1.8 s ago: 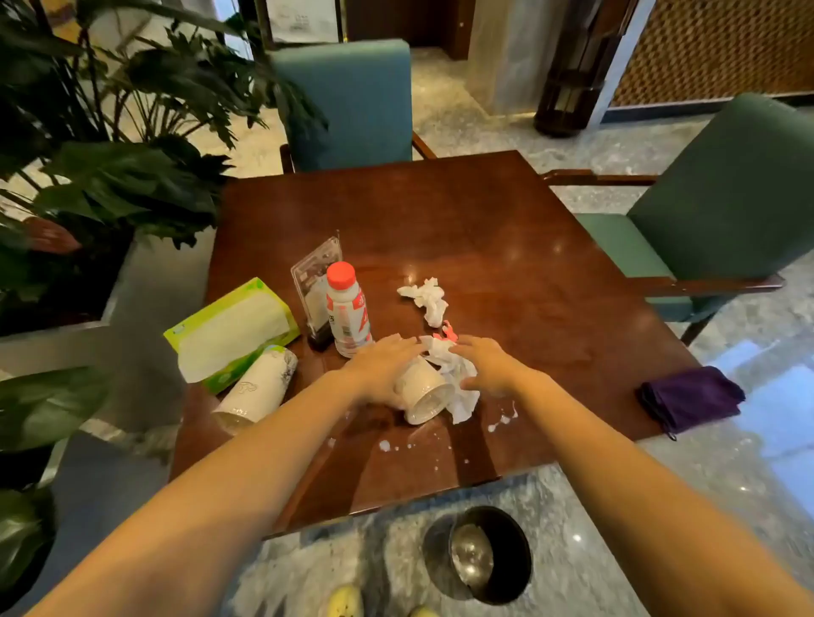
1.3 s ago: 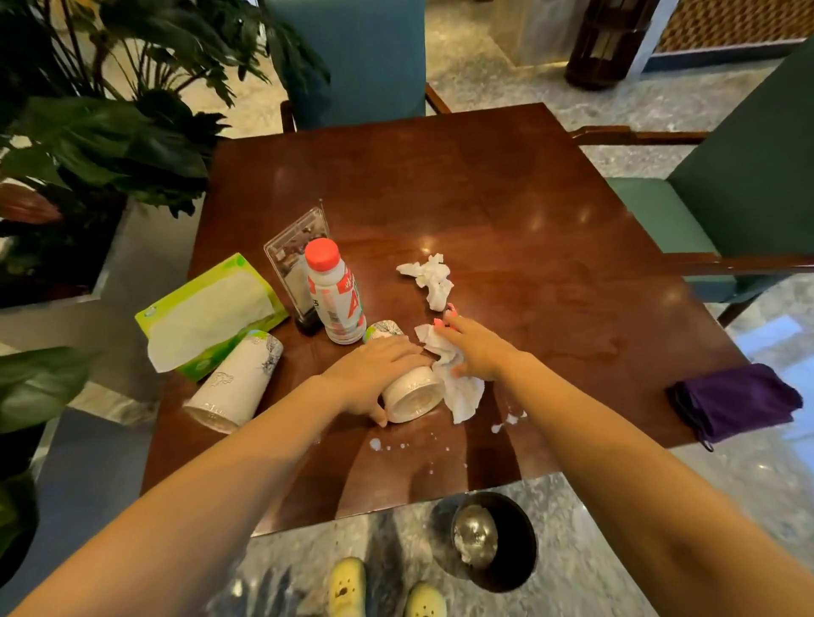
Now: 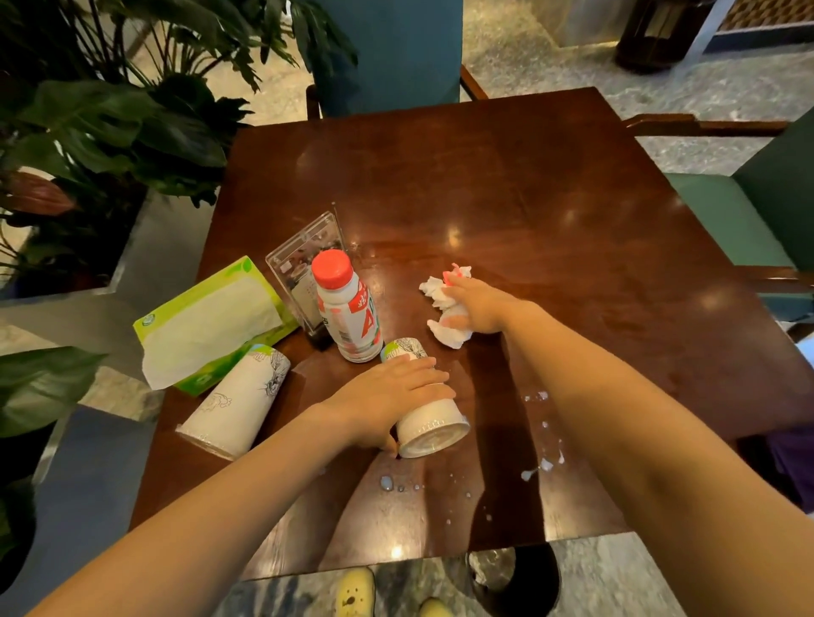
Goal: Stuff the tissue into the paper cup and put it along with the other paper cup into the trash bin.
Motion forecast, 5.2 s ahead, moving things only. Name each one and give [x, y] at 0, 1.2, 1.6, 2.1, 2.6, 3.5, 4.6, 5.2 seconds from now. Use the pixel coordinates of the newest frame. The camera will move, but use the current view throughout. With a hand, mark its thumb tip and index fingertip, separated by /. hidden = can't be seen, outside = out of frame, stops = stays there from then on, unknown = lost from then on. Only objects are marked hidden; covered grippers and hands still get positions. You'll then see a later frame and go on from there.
white paper cup: [424, 407] [489, 339] [515, 362] [557, 358] [518, 377] [513, 426] outside [564, 612]
white paper cup: [237, 401] [237, 401] [237, 401] [237, 401] [237, 401] [311, 427] [651, 589] [496, 558]
crumpled white tissue: [450, 327] [536, 283] [559, 287] [611, 262] [568, 291] [562, 337] outside [569, 589]
left hand: [403, 451]/[454, 383] [506, 366]/[506, 300] [577, 371]/[543, 326] [630, 352]/[585, 313] [425, 379]/[427, 338] [317, 456]/[311, 393] outside/[673, 583] [531, 586]/[509, 545]
right hand: [442, 319]/[444, 285] [536, 307]/[537, 292] [524, 333]/[538, 297] [573, 317]/[577, 296] [522, 351]/[543, 320] [503, 403]/[552, 349] outside [550, 606]/[599, 592]

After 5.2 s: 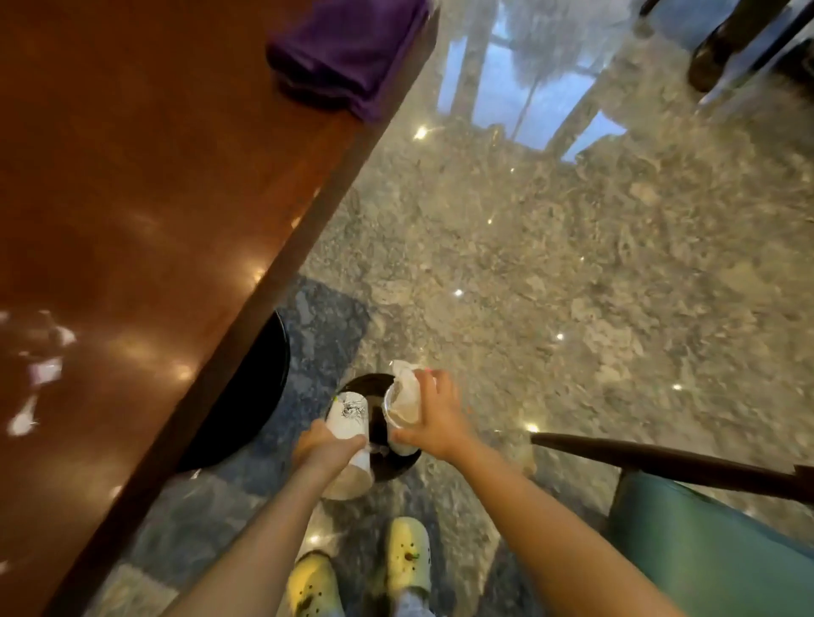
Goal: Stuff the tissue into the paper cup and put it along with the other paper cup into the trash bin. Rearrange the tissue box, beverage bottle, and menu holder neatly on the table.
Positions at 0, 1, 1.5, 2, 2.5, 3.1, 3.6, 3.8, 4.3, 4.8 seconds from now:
white paper cup: [347, 443] [350, 415] [350, 415] [350, 415] hidden hidden hidden hidden hidden hidden
crumpled white tissue: [404, 392] [376, 438] [376, 438] [376, 438] hidden hidden hidden hidden hidden hidden
left hand: [366, 437]/[329, 429] [359, 440]/[345, 422] [379, 419]/[364, 405] unknown
right hand: [388, 433]/[413, 370] [385, 456]/[399, 415] [408, 411]/[396, 336] unknown

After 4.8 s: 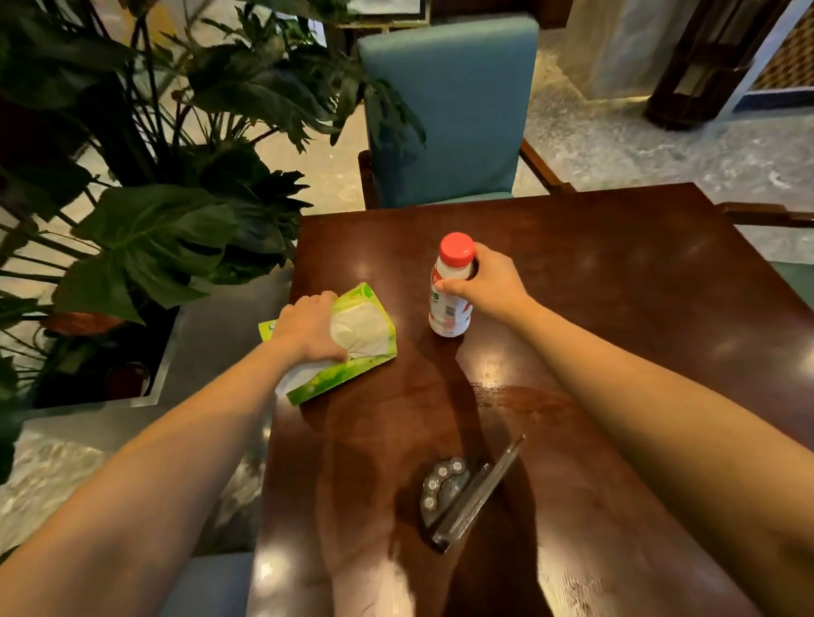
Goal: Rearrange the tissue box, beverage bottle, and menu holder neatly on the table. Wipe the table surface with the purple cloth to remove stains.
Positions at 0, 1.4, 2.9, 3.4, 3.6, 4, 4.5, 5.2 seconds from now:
green tissue box: [331, 342] [328, 321] stops
clear acrylic menu holder: [471, 496] [462, 501] [532, 292] stops
left hand: [350, 358]/[335, 304] [420, 412]/[428, 388] [508, 302]/[501, 298] [562, 371]/[532, 358] [653, 463]/[615, 433] outside outside outside
right hand: [436, 284]/[452, 252] [482, 480]/[460, 474] [554, 264]/[543, 251] [647, 379]/[665, 327] [719, 521]/[735, 458] outside outside outside

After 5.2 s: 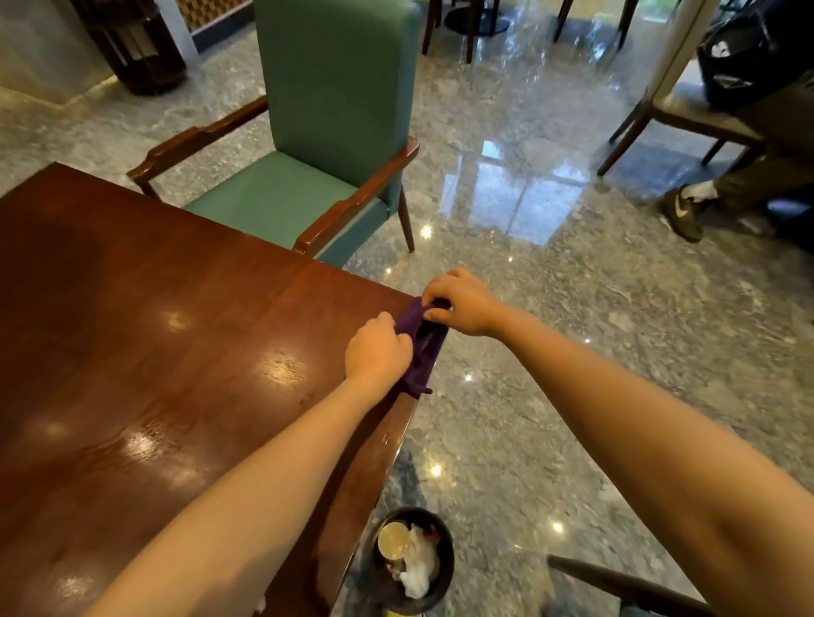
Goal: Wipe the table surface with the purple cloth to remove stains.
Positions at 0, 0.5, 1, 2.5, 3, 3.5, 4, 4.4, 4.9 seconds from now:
purple cloth: [422, 343] [370, 345] [197, 348] [144, 430] [53, 482] outside outside outside outside
left hand: [400, 330]/[395, 332] [345, 324]/[346, 320] [152, 347]/[155, 343] outside outside outside outside outside outside
right hand: [423, 312]/[424, 309] [361, 283]/[373, 301] [177, 294]/[180, 303] [113, 473]/[104, 420] [9, 537]/outside outside outside outside outside

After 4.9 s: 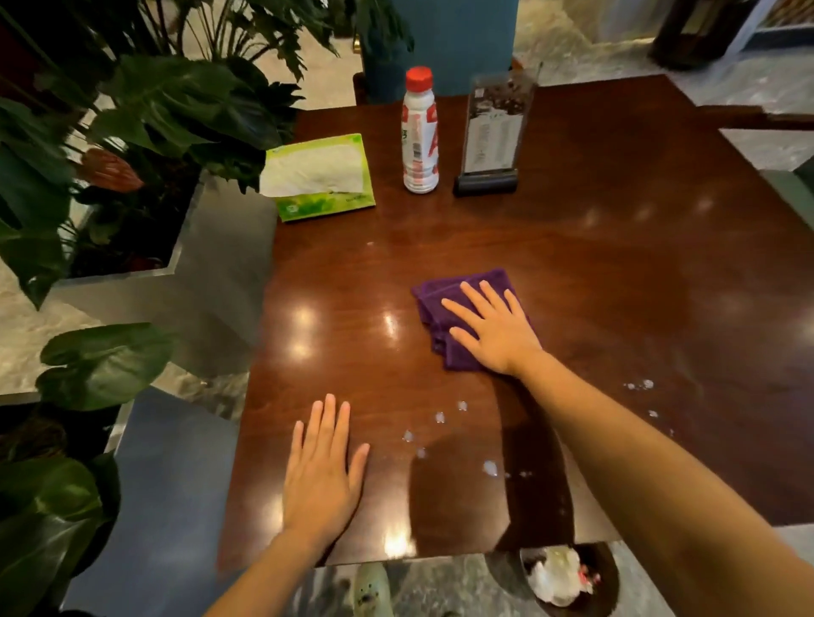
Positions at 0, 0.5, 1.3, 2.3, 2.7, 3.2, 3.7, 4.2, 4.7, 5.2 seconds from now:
purple cloth: [473, 318] [595, 334] [594, 457] [406, 421] [319, 443] [286, 509] [383, 505] [443, 510] [531, 437] [594, 385]
left hand: [365, 442]/[341, 400] [368, 444]/[336, 403] [363, 439]/[338, 401] [298, 502]/[274, 449] [266, 524]/[244, 479] [261, 549]/[247, 495] [369, 566]/[354, 484] [420, 539]/[415, 502] [496, 425]/[488, 396] [558, 363]/[561, 343]
right hand: [454, 329]/[447, 298] [585, 340]/[575, 310] [564, 466]/[568, 417] [365, 435]/[382, 383] [280, 470]/[285, 413] [268, 551]/[268, 480] [386, 577]/[383, 479] [468, 546]/[460, 505] [573, 429]/[567, 411] [649, 396]/[633, 373]

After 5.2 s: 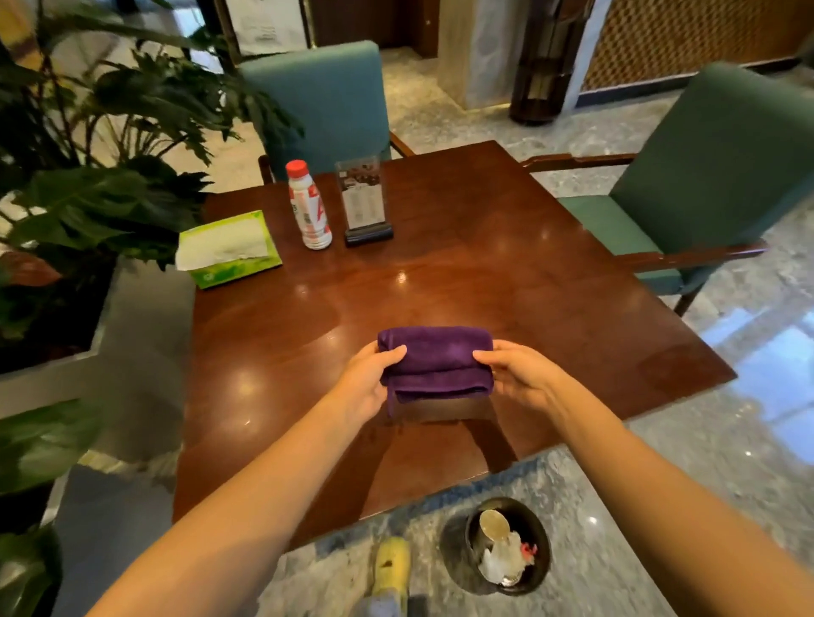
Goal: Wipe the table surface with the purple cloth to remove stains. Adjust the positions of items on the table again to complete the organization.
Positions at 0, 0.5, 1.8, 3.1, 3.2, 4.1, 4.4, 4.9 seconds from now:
green tissue box: [229, 248] [229, 248] [229, 248] [229, 248] [239, 258] [247, 266] [241, 274] [243, 317]
white bottle with red cap: [308, 206] [308, 206] [308, 206] [308, 206] [308, 206] [305, 206] [300, 213] [301, 258]
purple cloth: [436, 361] [573, 350] [679, 365] hidden hidden hidden hidden hidden
left hand: [407, 350]/[409, 337] [539, 343]/[546, 334] [612, 318]/[603, 322] [233, 242]/[217, 212] [237, 249]/[218, 211] [246, 262]/[234, 226] [240, 272]/[230, 233] [243, 319]/[234, 275]
right hand: [470, 360]/[463, 349] [609, 347]/[605, 331] [651, 321]/[652, 298] [282, 184]/[277, 149] [290, 188]/[283, 149] [289, 197]/[303, 177] [283, 205]/[297, 183] [284, 250]/[295, 225]

